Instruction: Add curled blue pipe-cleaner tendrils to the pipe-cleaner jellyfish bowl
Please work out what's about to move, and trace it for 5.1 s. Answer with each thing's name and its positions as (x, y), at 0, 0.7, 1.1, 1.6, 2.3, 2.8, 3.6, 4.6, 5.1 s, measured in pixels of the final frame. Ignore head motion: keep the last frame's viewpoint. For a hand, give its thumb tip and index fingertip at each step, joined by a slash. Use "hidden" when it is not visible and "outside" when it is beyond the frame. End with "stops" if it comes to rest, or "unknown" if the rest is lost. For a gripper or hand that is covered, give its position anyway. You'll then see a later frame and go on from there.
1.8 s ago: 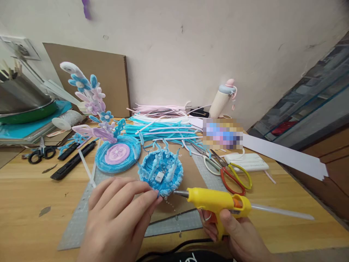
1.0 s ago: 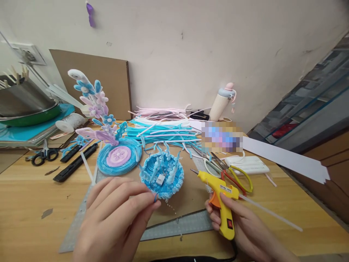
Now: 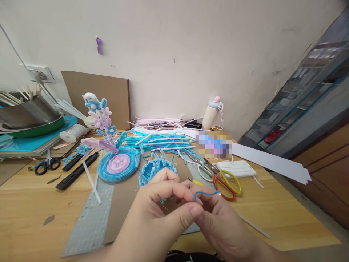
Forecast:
curled blue pipe-cleaner tendril: (206, 194) (232, 173) (214, 160) (200, 158) (218, 210) (209, 217) (242, 144) (199, 146) (203, 147)
left hand: (205, 206)/(200, 213) (166, 223)/(173, 206) (141, 194)/(138, 187) (147, 190)/(136, 183) (189, 182)/(194, 188) (194, 185)/(196, 190) (113, 180)/(105, 171) (125, 184)/(121, 178) (139, 182)/(136, 179)
right hand: (195, 212)/(186, 208) (226, 176)/(228, 175) (212, 151)/(215, 151) (197, 156)/(200, 157) (199, 182)/(205, 193) (209, 191)/(204, 191) (218, 160)/(221, 159) (183, 154)/(188, 156) (187, 157)/(192, 160)

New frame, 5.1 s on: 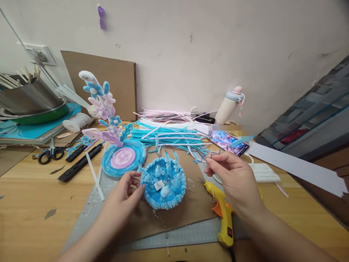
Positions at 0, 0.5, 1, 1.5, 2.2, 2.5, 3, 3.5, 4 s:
blue pipe-cleaner jellyfish bowl: (163, 183) (165, 181) (168, 180) stops
curled blue pipe-cleaner tendril: (228, 148) (236, 154) (232, 159) (231, 163) (243, 152) (238, 156) (207, 166) (194, 163) (189, 165)
left hand: (144, 182)/(141, 177) (144, 169)/(140, 165) (155, 167)/(154, 163) (143, 170)/(140, 163) (191, 205)/(179, 167) (195, 240)/(200, 189) (194, 255)/(206, 211) (200, 261)/(211, 214) outside/(211, 215)
right hand: (205, 158)/(211, 162) (209, 165)/(213, 167) (209, 172)/(213, 174) (207, 175)/(210, 177) (213, 164)/(218, 166) (208, 169)/(212, 172) (189, 181)/(191, 185) (185, 183)/(184, 184) (183, 182)/(179, 184)

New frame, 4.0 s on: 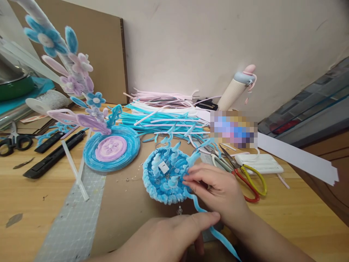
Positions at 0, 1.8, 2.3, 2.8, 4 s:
curled blue pipe-cleaner tendril: (194, 159) (188, 163) (189, 163) (188, 161) (187, 165)
left hand: outside/(222, 221) outside/(220, 221) outside/(220, 219) (143, 191)/(163, 173) (181, 157)/(191, 167)

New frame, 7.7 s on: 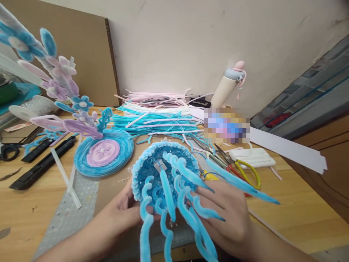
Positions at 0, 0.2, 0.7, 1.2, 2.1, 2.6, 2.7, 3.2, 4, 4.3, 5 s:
curled blue pipe-cleaner tendril: (197, 205) (201, 204) (205, 202) (206, 203) (208, 197) (209, 198) (208, 196) (192, 185) (180, 191) (178, 190) (187, 192)
left hand: (160, 206)/(161, 178) (161, 205)/(161, 180) (159, 206)/(157, 172) (161, 207)/(160, 170) (162, 209)/(162, 172) (161, 211)/(160, 172) (160, 210)/(161, 172) (158, 203)/(163, 174) (159, 205)/(165, 178) (159, 204)/(164, 176) (159, 204)/(161, 174)
right hand: (194, 205)/(184, 207) (197, 204)/(189, 210) (190, 204)/(184, 209) (193, 201)/(182, 207) (192, 203)/(181, 201) (190, 199)/(179, 199) (192, 199)/(179, 198) (189, 193)/(175, 190) (189, 191)/(174, 189) (188, 189)/(175, 188) (187, 192)/(177, 190)

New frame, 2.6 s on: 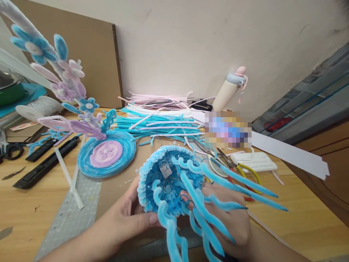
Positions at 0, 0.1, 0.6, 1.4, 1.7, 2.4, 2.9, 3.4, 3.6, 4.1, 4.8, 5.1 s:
curled blue pipe-cleaner tendril: (213, 201) (211, 199) (196, 188) (184, 194) (181, 193) (190, 195) (197, 195) (195, 196) (195, 193) (193, 191) (193, 193) (193, 196)
left hand: (166, 213)/(164, 174) (165, 212)/(164, 174) (162, 205)/(165, 177) (163, 207)/(168, 180) (163, 206)/(167, 178) (163, 206)/(164, 176) (162, 207)/(161, 176) (164, 207)/(162, 177) (163, 207)/(161, 176) stops
right hand: (194, 202)/(182, 202) (195, 202)/(183, 201) (193, 196)/(178, 192) (193, 193)/(178, 192) (192, 192)/(178, 191) (190, 195)/(180, 192) (190, 197)/(183, 196) (188, 199)/(180, 192) (189, 196)/(182, 192) (189, 197)/(181, 195) (188, 198)/(181, 194) (189, 200)/(180, 196)

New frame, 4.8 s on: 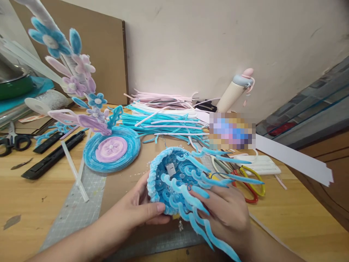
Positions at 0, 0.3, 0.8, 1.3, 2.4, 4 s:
yellow hot glue gun: (217, 187) (217, 187) (217, 187) (217, 187) (217, 187) (230, 171)
blue pipe-cleaner jellyfish bowl: (176, 181) (175, 181) (172, 179) (172, 178) (187, 193) (187, 193)
curled blue pipe-cleaner tendril: (198, 191) (198, 194) (200, 188) (220, 176) (322, 178) hidden
left hand: (169, 203)/(165, 171) (169, 201)/(165, 172) (166, 197)/(165, 171) (166, 194)/(164, 172) outside/(242, 236) unknown
right hand: (194, 195)/(186, 191) (195, 197)/(186, 193) (198, 193)/(189, 192) (200, 188)/(197, 190) (317, 203)/(301, 195) unknown

